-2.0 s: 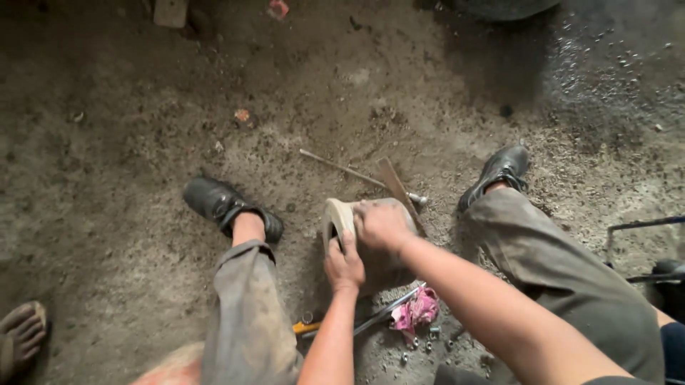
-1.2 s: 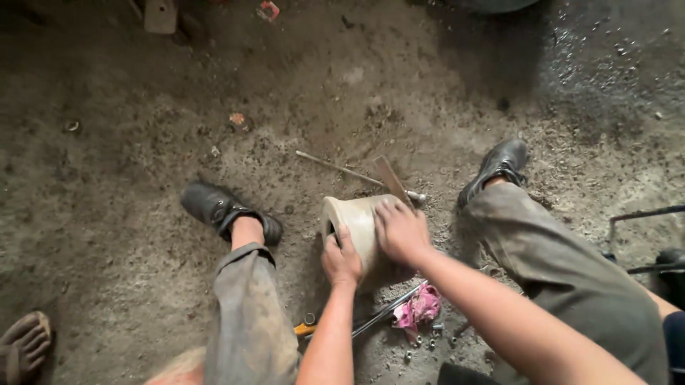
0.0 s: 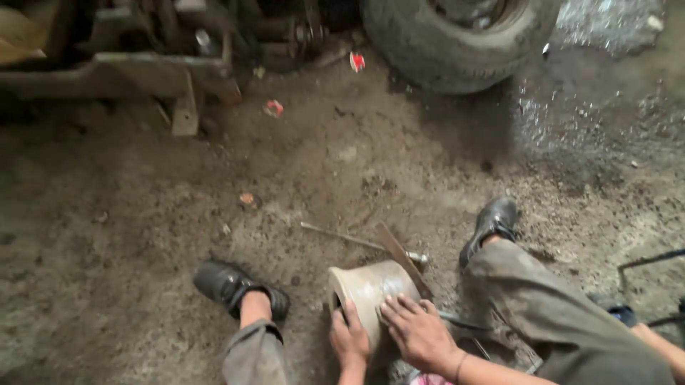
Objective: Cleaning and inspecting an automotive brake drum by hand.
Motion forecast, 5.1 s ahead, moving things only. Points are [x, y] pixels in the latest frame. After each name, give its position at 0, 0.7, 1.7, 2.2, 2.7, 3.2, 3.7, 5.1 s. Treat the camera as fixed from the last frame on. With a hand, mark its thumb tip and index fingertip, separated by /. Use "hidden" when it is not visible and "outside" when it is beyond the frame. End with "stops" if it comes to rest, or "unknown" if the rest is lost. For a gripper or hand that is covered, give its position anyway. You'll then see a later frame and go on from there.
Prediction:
metal brake drum: [374, 299] [373, 322] [384, 311] [382, 309] [385, 312] [374, 322] [371, 324] [372, 327]
small piece of sandpaper: [381, 314] [386, 312] [397, 326] [392, 326] [386, 325] hidden hidden hidden
left hand: [350, 304]/[348, 308] [350, 319]/[348, 324] [358, 312]/[360, 317] [359, 317]/[361, 321] [350, 316]/[359, 315] [340, 323]/[362, 330] [344, 327]/[348, 331] [344, 328]/[349, 330]
right hand: [389, 328]/[384, 302] [392, 325]/[390, 306] [402, 333]/[399, 309] [391, 327]/[386, 303] [395, 335]/[388, 313] [386, 346]/[378, 321] [365, 326]/[361, 309] [355, 324]/[354, 307]

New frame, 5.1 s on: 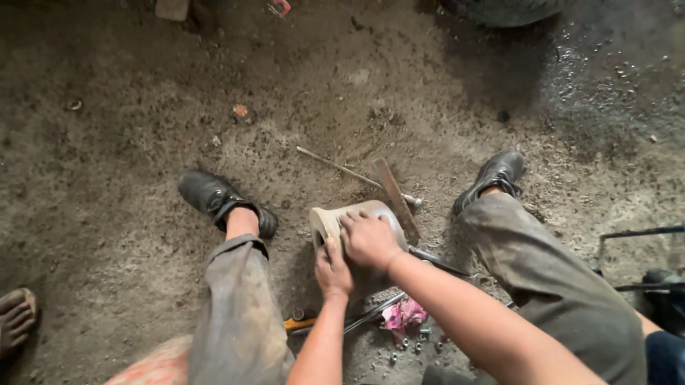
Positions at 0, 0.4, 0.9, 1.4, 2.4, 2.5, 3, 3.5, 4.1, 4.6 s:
small piece of sandpaper: hidden hidden [353, 219] hidden hidden hidden hidden [389, 251] hidden hidden
right hand: [345, 237]/[345, 221] [346, 230]/[348, 216] [353, 230]/[355, 216] [380, 246]/[382, 225] [381, 235]/[386, 218] [380, 232]/[385, 217] [384, 241]/[387, 222] [386, 257]/[388, 233] [378, 226]/[382, 222] [364, 223]/[362, 218]

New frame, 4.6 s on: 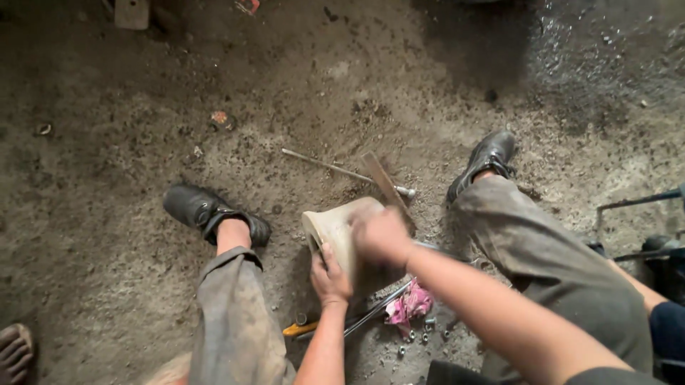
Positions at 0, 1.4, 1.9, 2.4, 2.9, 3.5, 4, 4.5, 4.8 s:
right hand: [352, 226]/[350, 220] [359, 254]/[354, 238] [375, 238]/[370, 218] [376, 234]/[375, 217] [360, 273]/[350, 248] [341, 242]/[336, 226] [349, 254]/[343, 233] [344, 249]/[338, 230] [362, 238]/[358, 222]

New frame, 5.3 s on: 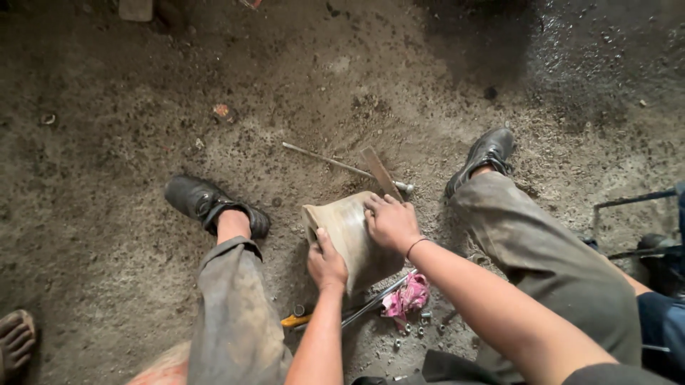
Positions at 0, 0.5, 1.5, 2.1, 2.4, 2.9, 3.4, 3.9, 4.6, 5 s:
small piece of sandpaper: [368, 211] hidden hidden [380, 220] [379, 223] [375, 207] [369, 226] [355, 255] [357, 215] [338, 230]
right hand: [369, 219]/[369, 205] [376, 227]/[377, 207] [385, 250]/[383, 227] [377, 226]/[377, 218] [375, 227]/[375, 219] [373, 212]/[378, 214] [368, 221]/[373, 226] [357, 238]/[362, 241] [354, 219]/[355, 217] [338, 234]/[333, 228]

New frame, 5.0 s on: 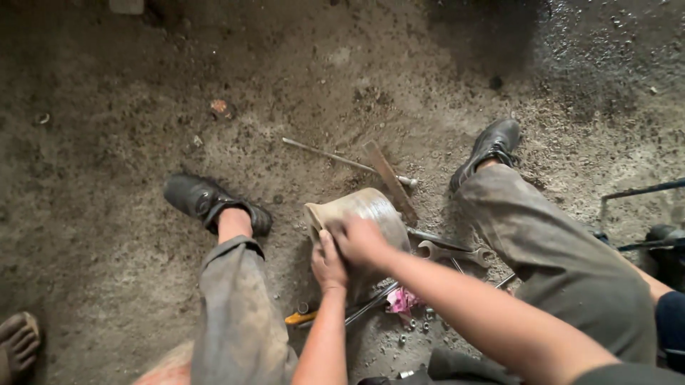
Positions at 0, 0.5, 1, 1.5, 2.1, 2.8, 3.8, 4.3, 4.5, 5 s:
small piece of sandpaper: [336, 229] [347, 239] [357, 249] [352, 208] [354, 249] [354, 246] [354, 244] [354, 243] [352, 245] [348, 251]
left hand: [324, 231]/[331, 236] [324, 234]/[331, 237] [331, 237]/[337, 240] [311, 222]/[335, 218] [321, 234]/[343, 241] [329, 238]/[335, 244] [331, 240]/[335, 246] [330, 227]/[333, 236] [327, 224]/[334, 234] [324, 229]/[333, 232]
right hand: [336, 233]/[331, 227] [339, 234]/[339, 229] [355, 246]/[347, 234] [347, 209]/[347, 203] [357, 251]/[349, 240] [358, 251]/[346, 231] [360, 242]/[351, 229] [359, 249]/[349, 230] [360, 256]/[346, 234] [351, 257]/[336, 238]

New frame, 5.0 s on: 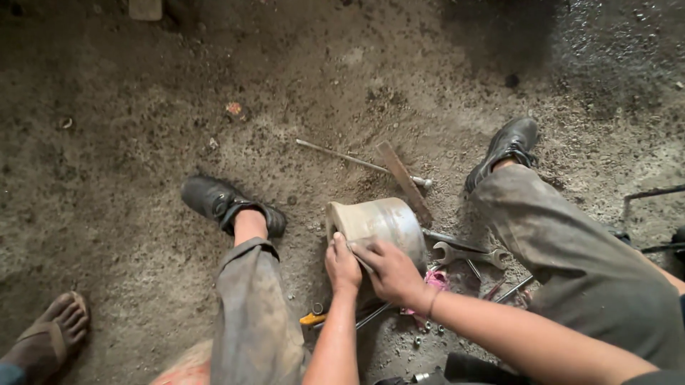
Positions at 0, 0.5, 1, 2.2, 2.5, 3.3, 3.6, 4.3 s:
small piece of sandpaper: [360, 256] [366, 241] hidden hidden hidden hidden hidden hidden
left hand: [336, 233]/[345, 237] [334, 231]/[342, 238] [339, 229]/[342, 236] [349, 228]/[338, 237] stops
right hand: [363, 262]/[349, 242] [375, 252]/[362, 232] [367, 231]/[360, 219] [405, 243]/[394, 225] [405, 243]/[397, 226] [405, 245]/[396, 231] [392, 224]/[390, 216] [396, 231]/[393, 218]

